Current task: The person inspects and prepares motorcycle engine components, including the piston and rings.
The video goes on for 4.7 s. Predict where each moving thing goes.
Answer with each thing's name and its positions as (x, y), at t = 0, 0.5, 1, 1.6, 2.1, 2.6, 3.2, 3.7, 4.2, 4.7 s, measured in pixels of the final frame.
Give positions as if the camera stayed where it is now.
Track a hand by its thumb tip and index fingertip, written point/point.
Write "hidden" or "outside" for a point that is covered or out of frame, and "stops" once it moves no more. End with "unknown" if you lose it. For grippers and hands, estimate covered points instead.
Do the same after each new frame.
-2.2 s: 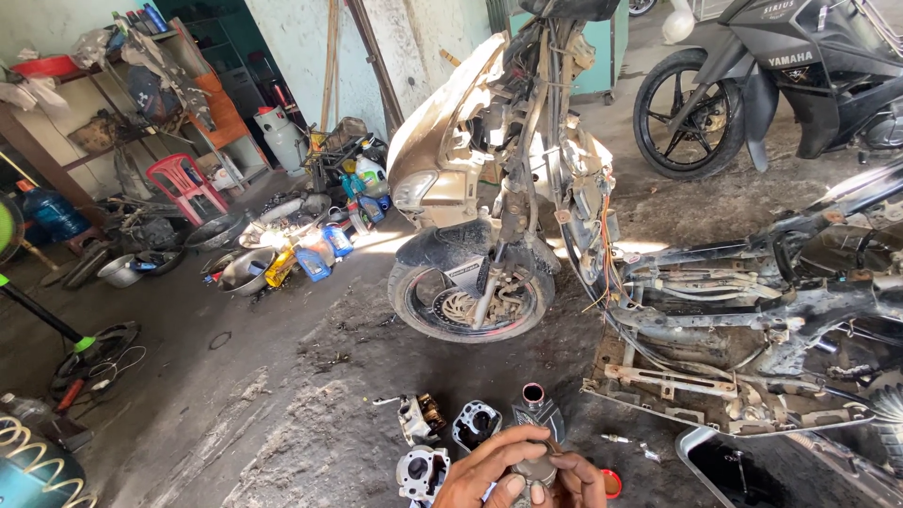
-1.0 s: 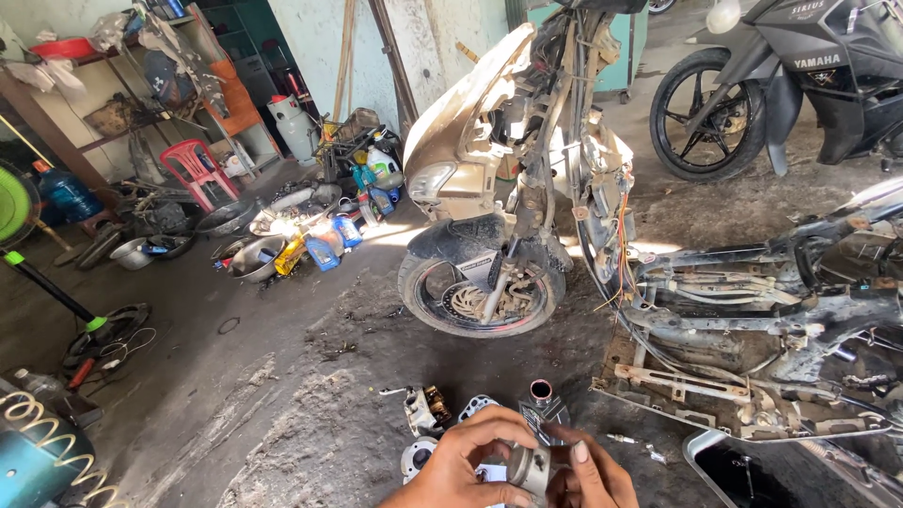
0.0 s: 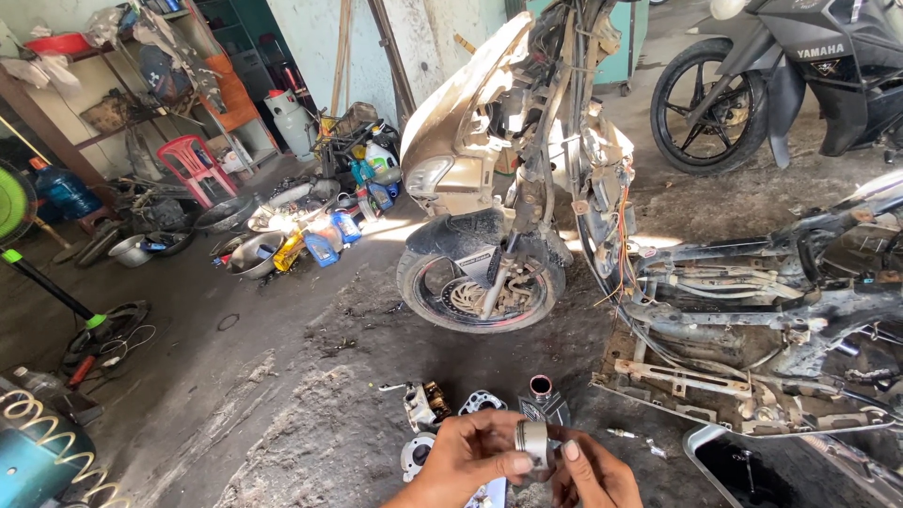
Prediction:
left hand: (525, 467)/(527, 426) (529, 493)/(532, 420) (528, 489)/(534, 429) (523, 489)/(530, 428) (520, 484)/(524, 423) (528, 487)/(514, 396) (529, 488)/(515, 399) (530, 488)/(516, 401) (532, 489)/(520, 402) (529, 481)/(515, 393)
right hand: (570, 437)/(552, 435) (556, 464)/(555, 427) (555, 464)/(555, 424) (549, 476)/(551, 426) (546, 480)/(547, 422) stops

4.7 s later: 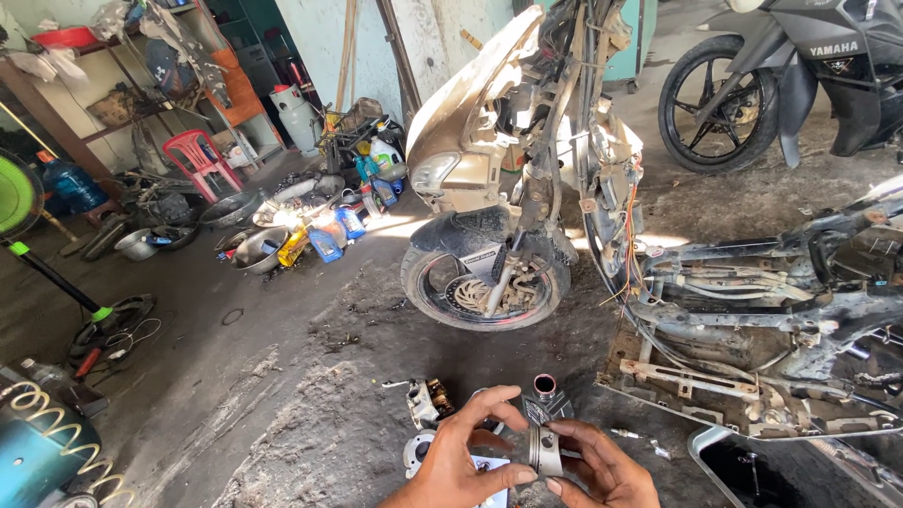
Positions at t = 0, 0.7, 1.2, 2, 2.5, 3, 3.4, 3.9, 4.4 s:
left hand: (531, 476)/(518, 389) (526, 473)/(511, 380) (522, 481)/(513, 383) (516, 487)/(511, 394) (522, 487)/(507, 391) (520, 488)/(514, 399) (520, 500)/(534, 427) (521, 502)/(536, 442) (524, 501)/(539, 437)
right hand: (552, 480)/(555, 426) (551, 481)/(553, 429) (549, 484)/(549, 425) (544, 486)/(544, 427) (549, 482)/(548, 428) (549, 487)/(549, 427) (558, 467)/(554, 438) (565, 447)/(554, 456) (577, 443)/(549, 456)

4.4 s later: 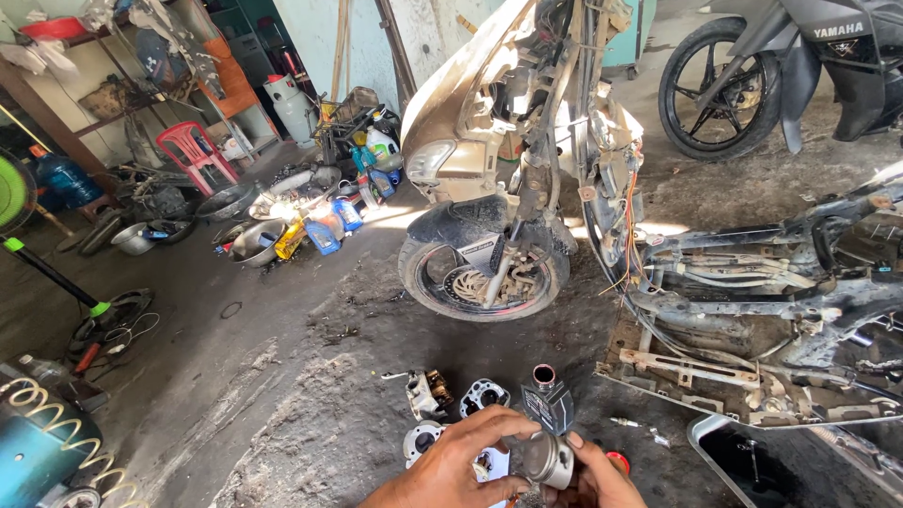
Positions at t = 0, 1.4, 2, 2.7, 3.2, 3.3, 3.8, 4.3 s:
left hand: (522, 492)/(537, 429) (520, 466)/(524, 418) (516, 450)/(517, 407) (520, 485)/(528, 419) (524, 476)/(525, 426) (524, 476)/(525, 426) (527, 485)/(528, 422) (522, 489)/(528, 425)
right hand: (576, 434)/(549, 447) (550, 447)/(545, 446) (540, 462)/(544, 429) (540, 477)/(546, 425) (538, 477)/(545, 426) (538, 477)/(545, 426) (541, 475)/(547, 425) (557, 460)/(552, 434)

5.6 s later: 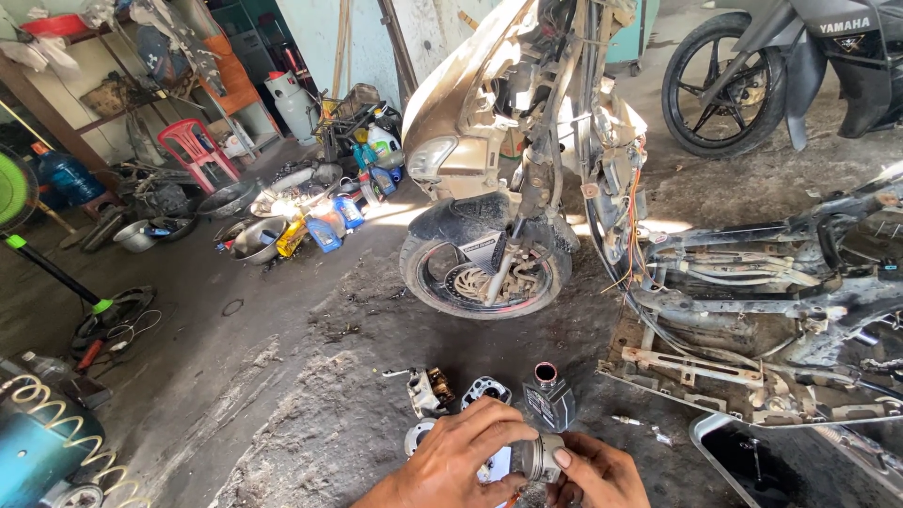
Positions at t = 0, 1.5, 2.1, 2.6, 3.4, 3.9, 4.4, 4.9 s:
left hand: (517, 489)/(530, 436) (532, 486)/(530, 403) (526, 482)/(522, 391) (521, 492)/(533, 428) (528, 490)/(533, 430) (528, 491)/(535, 429) (528, 489)/(531, 430) (525, 493)/(531, 423)
right hand: (559, 449)/(553, 443) (548, 474)/(551, 420) (547, 476)/(549, 423) (562, 454)/(553, 445) (556, 448)/(552, 444) (557, 461)/(553, 436) (556, 463)/(551, 437) (547, 480)/(549, 428)

